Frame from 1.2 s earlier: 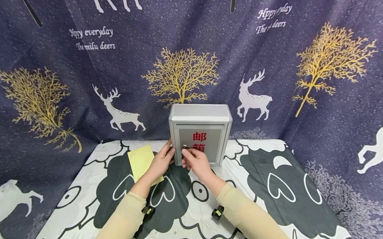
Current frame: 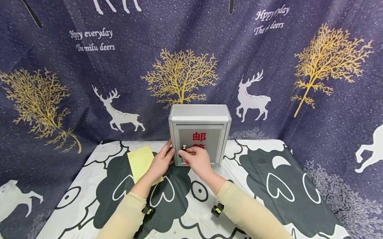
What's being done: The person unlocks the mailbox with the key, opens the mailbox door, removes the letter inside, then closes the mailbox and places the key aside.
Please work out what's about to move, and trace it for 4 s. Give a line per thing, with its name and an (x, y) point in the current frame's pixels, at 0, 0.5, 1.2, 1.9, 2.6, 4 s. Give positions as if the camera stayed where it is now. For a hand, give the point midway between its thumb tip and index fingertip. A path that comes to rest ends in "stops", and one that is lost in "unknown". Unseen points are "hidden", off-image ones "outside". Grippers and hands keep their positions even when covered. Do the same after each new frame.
black-headed keys: (184, 152) (184, 150) (184, 151) (184, 156) (186, 173) (196, 178)
right hand: (180, 153) (182, 153) (182, 153) (181, 160) (183, 171) (199, 180)

